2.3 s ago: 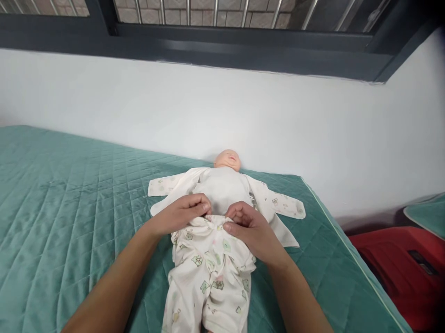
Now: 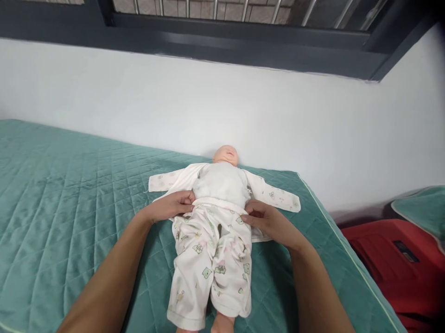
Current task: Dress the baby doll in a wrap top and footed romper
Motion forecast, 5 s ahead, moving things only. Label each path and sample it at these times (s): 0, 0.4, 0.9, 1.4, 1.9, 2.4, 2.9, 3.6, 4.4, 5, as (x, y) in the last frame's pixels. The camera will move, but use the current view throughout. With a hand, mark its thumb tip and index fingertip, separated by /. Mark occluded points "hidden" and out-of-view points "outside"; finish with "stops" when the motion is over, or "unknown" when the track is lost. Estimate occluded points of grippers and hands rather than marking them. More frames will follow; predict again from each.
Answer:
printed white baby pants: (213, 253) (213, 254) (211, 249) (219, 246) (221, 249) (221, 248) (221, 245) (215, 249) (214, 249) (216, 252)
baby doll: (221, 185) (221, 185) (221, 185) (221, 185) (221, 185) (221, 185) (223, 179) (222, 183) (215, 178) (215, 178)
left hand: (197, 208)/(191, 208) (196, 218)/(194, 212) (193, 204)/(190, 200) (196, 208)/(194, 210) (201, 206)/(204, 207) (198, 203)/(201, 202) (205, 197)/(212, 188) (200, 205)/(213, 189) (195, 189)/(197, 186) (210, 203)/(206, 200)
right hand: (243, 215)/(250, 219) (245, 223)/(246, 222) (248, 219)/(248, 215) (251, 205)/(250, 202) (247, 212)/(248, 207) (246, 213)/(245, 208) (248, 209)/(241, 203) (247, 210)/(243, 209) (247, 209)/(244, 206) (240, 202)/(243, 197)

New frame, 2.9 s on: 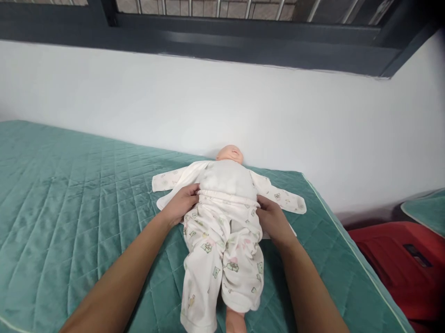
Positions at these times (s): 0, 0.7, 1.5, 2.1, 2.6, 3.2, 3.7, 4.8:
printed white baby pants: (224, 247) (218, 251) (216, 250) (216, 254) (214, 244) stops
left hand: (209, 198)/(215, 189) (203, 206)/(216, 190) (199, 190)/(200, 186) (214, 204)/(209, 201) (210, 180)/(205, 182) (206, 183)/(204, 187) (201, 183)/(198, 187) (197, 192)/(197, 196)
right hand: (252, 211)/(245, 205) (251, 212)/(247, 210) (251, 210)/(248, 208) (244, 203)/(247, 198) (236, 191)/(242, 198) (243, 192)/(244, 189) (244, 190)/(247, 199) (247, 208)/(248, 208)

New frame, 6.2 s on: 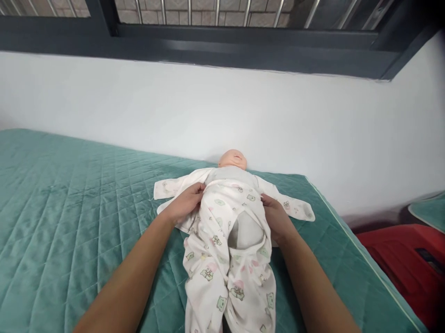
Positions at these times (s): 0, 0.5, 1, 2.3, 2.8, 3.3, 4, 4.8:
left hand: (210, 197)/(213, 194) (213, 198)/(214, 190) (214, 206)/(219, 197) (218, 198)/(219, 192) (219, 196)/(221, 190) (213, 199)/(216, 192) (225, 186)/(226, 181) (219, 171)/(214, 175)

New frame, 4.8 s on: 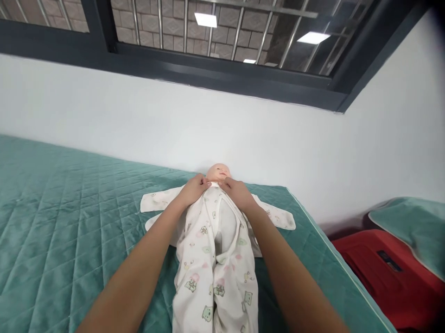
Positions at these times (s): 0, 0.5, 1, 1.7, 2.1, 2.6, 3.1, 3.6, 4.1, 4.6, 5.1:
printed white baby pants: (216, 257) (214, 266) (214, 270) (214, 268) (214, 268) (215, 268) (214, 268) (212, 267) (214, 264) (214, 267) (219, 274)
left hand: (211, 183)/(205, 186) (205, 192)/(211, 188) (198, 196)/(204, 192) (197, 195)/(203, 194) (196, 195)/(200, 188) (197, 203)/(199, 202) (193, 204)/(194, 205) (188, 202)/(190, 202) (189, 202)/(190, 202) (181, 215)/(185, 214) outside
right hand: (220, 183)/(226, 191) (240, 199)/(242, 206) (235, 230)/(245, 246) (234, 230)/(242, 241) (227, 227)/(237, 243) (242, 205)/(241, 206) (239, 209)/(239, 208) (241, 210)/(240, 211) (242, 210)/(241, 208) (248, 219)/(248, 213) outside

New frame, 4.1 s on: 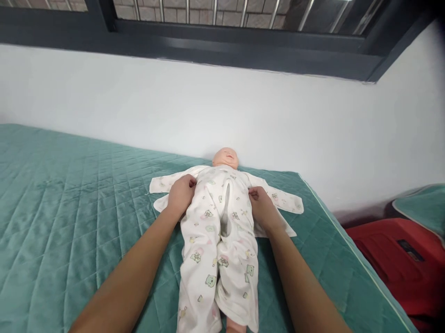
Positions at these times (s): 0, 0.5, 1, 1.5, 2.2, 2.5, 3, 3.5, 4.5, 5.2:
printed white baby pants: (220, 242) (219, 241) (220, 240) (219, 248) (221, 241) (221, 237) (220, 255) (220, 262) (223, 255) (223, 255)
white long-sleeved wrap top: (257, 183) (257, 183) (257, 183) (257, 183) (257, 183) (257, 183) (257, 183) (257, 183) (257, 183) (275, 209)
left hand: (195, 186)/(197, 186) (187, 196)/(191, 195) outside outside outside outside/(231, 329) outside outside (174, 260)/(181, 246) (209, 238)/(215, 230)
right hand: (248, 194)/(248, 193) (253, 201)/(253, 195) outside outside outside (252, 332)/(243, 331) outside outside (267, 305)/(259, 296) (252, 238)/(242, 235)

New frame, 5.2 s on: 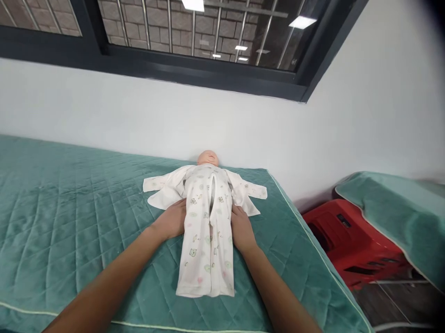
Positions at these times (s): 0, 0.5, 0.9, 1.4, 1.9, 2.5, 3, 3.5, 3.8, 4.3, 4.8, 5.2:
white long-sleeved wrap top: (238, 190) (238, 192) (239, 195) (235, 195) (233, 192) (216, 184) (210, 188) stops
left hand: (195, 219)/(200, 214) (191, 209)/(192, 211) (175, 221)/(188, 217) (167, 213)/(175, 208) (161, 195)/(155, 197) (204, 177)/(205, 183) (206, 163)/(208, 166) (209, 161)/(210, 163) (208, 163)/(211, 163) (208, 164)/(212, 162) stops
right hand: (228, 216)/(221, 216) (227, 224)/(223, 227) (227, 223)/(224, 228) (242, 224)/(233, 222) (243, 203)/(248, 209) (225, 181)/(221, 184) (211, 165)/(216, 167) (216, 164)/(215, 167) (212, 163)/(210, 163) (210, 167)/(211, 165) (209, 169)/(211, 166) (216, 163)/(214, 168)

